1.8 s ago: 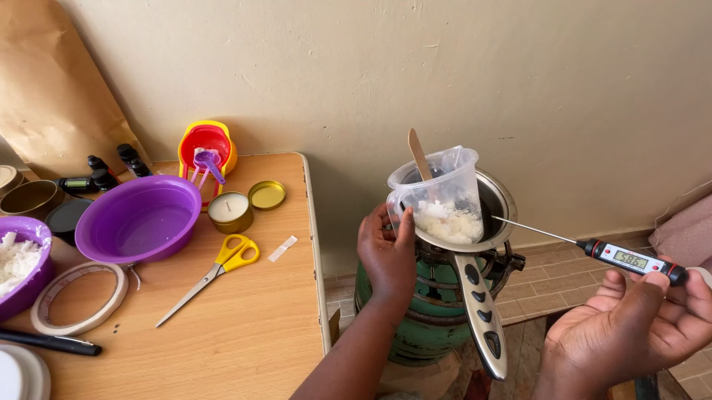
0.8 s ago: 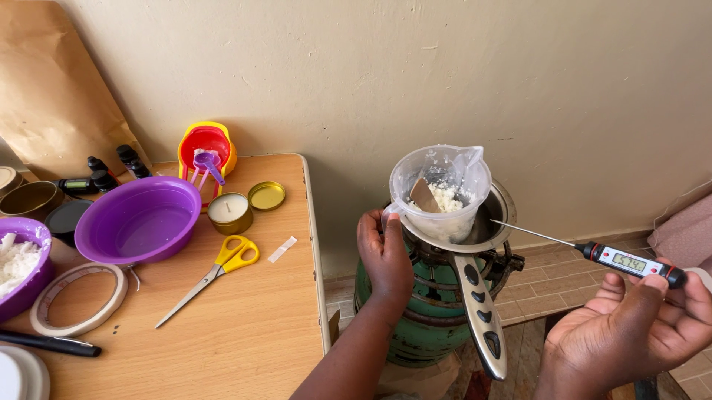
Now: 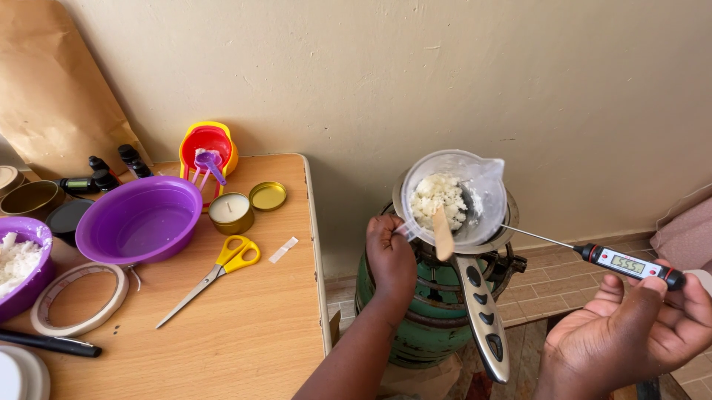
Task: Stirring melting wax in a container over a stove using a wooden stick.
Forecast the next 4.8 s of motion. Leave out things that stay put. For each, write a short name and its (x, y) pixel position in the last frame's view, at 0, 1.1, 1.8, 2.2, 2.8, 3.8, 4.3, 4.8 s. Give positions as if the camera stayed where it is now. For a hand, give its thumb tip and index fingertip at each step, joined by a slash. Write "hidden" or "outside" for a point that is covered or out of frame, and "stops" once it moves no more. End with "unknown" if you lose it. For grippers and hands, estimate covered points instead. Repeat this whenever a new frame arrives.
clear plastic measuring jug of wax: (453, 200) (452, 199) (444, 193) (440, 187) (441, 188) (493, 179) (461, 173) (456, 189)
flat wooden stirring stick: (443, 233) (449, 237) (443, 205) (442, 201) (449, 206) (505, 214) (501, 209) (489, 224)
digital probe thermometer: (613, 260) (610, 258) (638, 265) (579, 306) (201, 365) (204, 355) (204, 355) hidden
left hand: (396, 235)/(404, 238) (392, 234)/(401, 235) (389, 227)/(400, 229) (388, 224)/(398, 225) (391, 222)/(400, 227) (415, 212)/(430, 219) (394, 211)/(404, 221) (391, 222)/(401, 231)
right hand: (653, 285)/(686, 287) (649, 281)/(684, 285) (678, 302)/(702, 309) (629, 348)/(661, 331) (216, 345)/(215, 329) (497, 226)/(506, 217) (532, 261)/(552, 203) (505, 287)/(468, 282)

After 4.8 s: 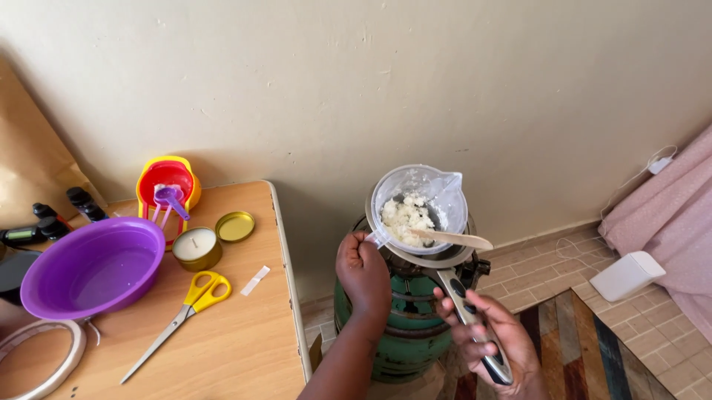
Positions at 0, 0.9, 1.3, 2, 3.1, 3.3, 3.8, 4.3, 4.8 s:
clear plastic measuring jug of wax: (418, 209) (414, 210) (413, 208) (416, 206) (441, 215) (433, 215) (439, 219) stops
flat wooden stirring stick: (451, 238) (444, 239) (445, 237) (449, 224) (489, 240) (484, 244) (461, 240) (450, 237) (464, 238)
left hand: (362, 244)/(372, 252) (357, 245)/(368, 249) (357, 245)/(369, 249) (364, 240)/(377, 241) (384, 239)/(397, 248) (379, 240)/(392, 250) (392, 236)/(399, 250) (389, 237)/(397, 257) (383, 236)/(393, 257)
right hand: (471, 294)/(438, 294) (467, 299)/(440, 292) (471, 296)/(441, 290) (482, 288)/(441, 294) (503, 259)/(490, 240) (501, 257)/(487, 251) (482, 254)/(470, 231) (467, 251)/(454, 231) (483, 257)/(476, 234)

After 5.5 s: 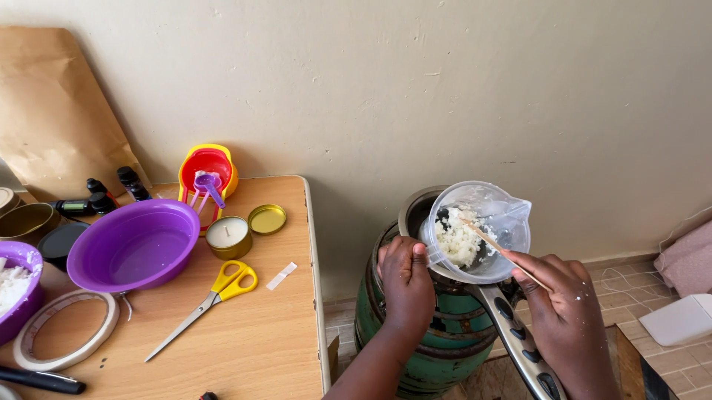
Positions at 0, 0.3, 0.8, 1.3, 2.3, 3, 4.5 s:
clear plastic measuring jug of wax: (477, 231) (477, 231) (481, 231) (476, 231) (481, 231) (495, 188) (466, 131)
flat wooden stirring stick: (501, 251) (500, 263) (534, 264) (503, 255) (494, 255) (534, 234) (494, 151)
left hand: (419, 243)/(427, 262) (418, 243)/(427, 261) (419, 245)/(427, 262) (422, 246)/(429, 266) (423, 247)/(429, 268) (434, 209)/(438, 228) (424, 151)/(417, 164)
right hand: (528, 278)/(506, 248) (513, 283)/(500, 259) (551, 278)/(542, 259) (521, 269)/(510, 247) (531, 279)/(501, 251) (558, 254)/(540, 230) (515, 140)/(491, 136)

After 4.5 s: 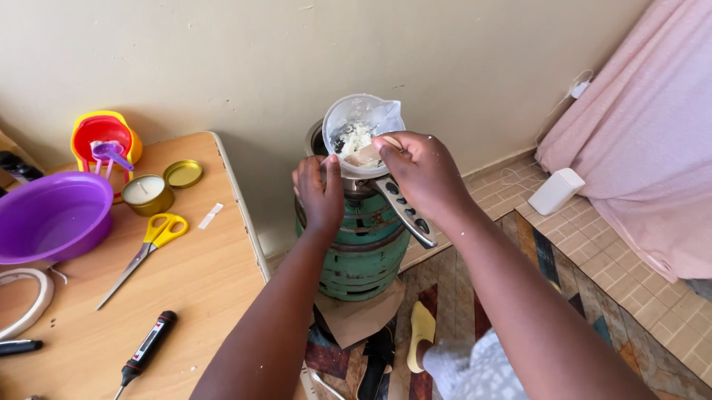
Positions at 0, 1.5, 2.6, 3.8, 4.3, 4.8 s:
clear plastic measuring jug of wax: (363, 134) (386, 214) stops
flat wooden stirring stick: (370, 151) (402, 221) (410, 200) (393, 216) (409, 205) (388, 231)
left hand: (331, 158)/(331, 168) (358, 233)/(350, 260) (338, 234)/(357, 255) (337, 231)/(352, 262) stops
right hand: (382, 141)/(366, 140) (415, 198)/(399, 215) (432, 198)/(422, 194) (411, 209)/(395, 201) (423, 201)/(405, 189) (408, 225)/(392, 220)

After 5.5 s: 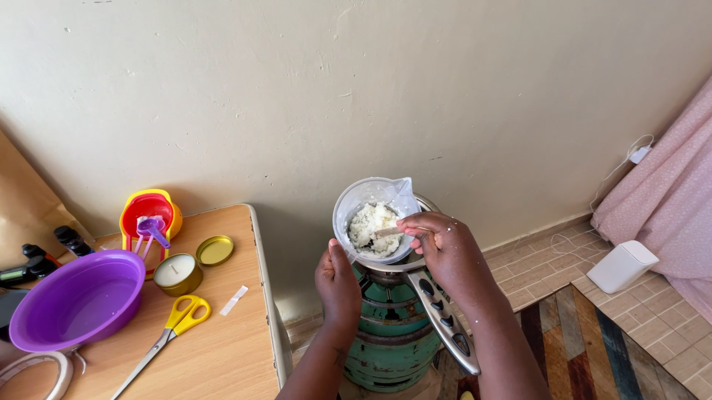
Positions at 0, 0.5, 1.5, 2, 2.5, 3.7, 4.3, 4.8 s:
clear plastic measuring jug of wax: (375, 220) (376, 220) (387, 226) (390, 225) (389, 226) (382, 225) (380, 224) (389, 226)
flat wooden stirring stick: (390, 231) (393, 230) (402, 209) (418, 219) (410, 224) (395, 237) (409, 222) (408, 215)
left hand: (332, 235)/(363, 250) (330, 235)/(355, 262) (342, 242)/(356, 273) (344, 247)/(367, 263) (343, 244)/(363, 272) (342, 233)/(367, 262) (340, 239)/(363, 268) (341, 245)/(360, 273)
right hand: (414, 229)/(399, 225) (415, 227)/(399, 226) (410, 208)/(409, 206) (432, 206)/(419, 205) (435, 209)/(423, 198) (413, 228)/(397, 226) (422, 220)/(410, 216) (426, 215)/(410, 207)

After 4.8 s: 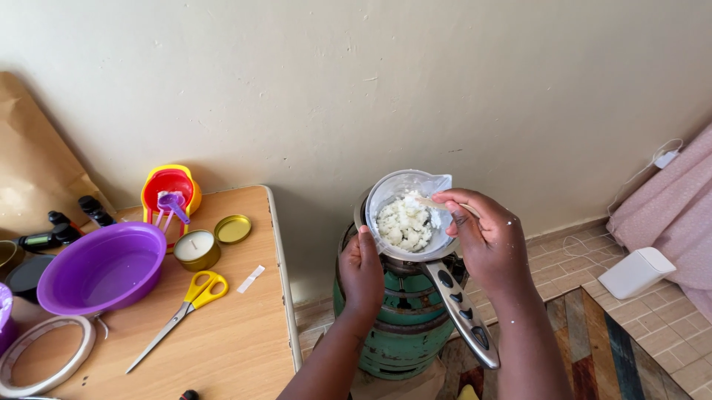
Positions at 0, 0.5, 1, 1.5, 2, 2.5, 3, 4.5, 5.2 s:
flat wooden stirring stick: (436, 203) (437, 208) (439, 215) (446, 212) (423, 231) (429, 208) (429, 221) (439, 210) (430, 232)
right hand: (455, 204)/(439, 196) (455, 201)/(436, 200) (463, 199)/(442, 205) (486, 192)/(466, 195) (422, 229)/(404, 226) (447, 209)/(431, 207) (452, 208)/(434, 204) (457, 209)/(441, 200) (453, 208)/(432, 219)

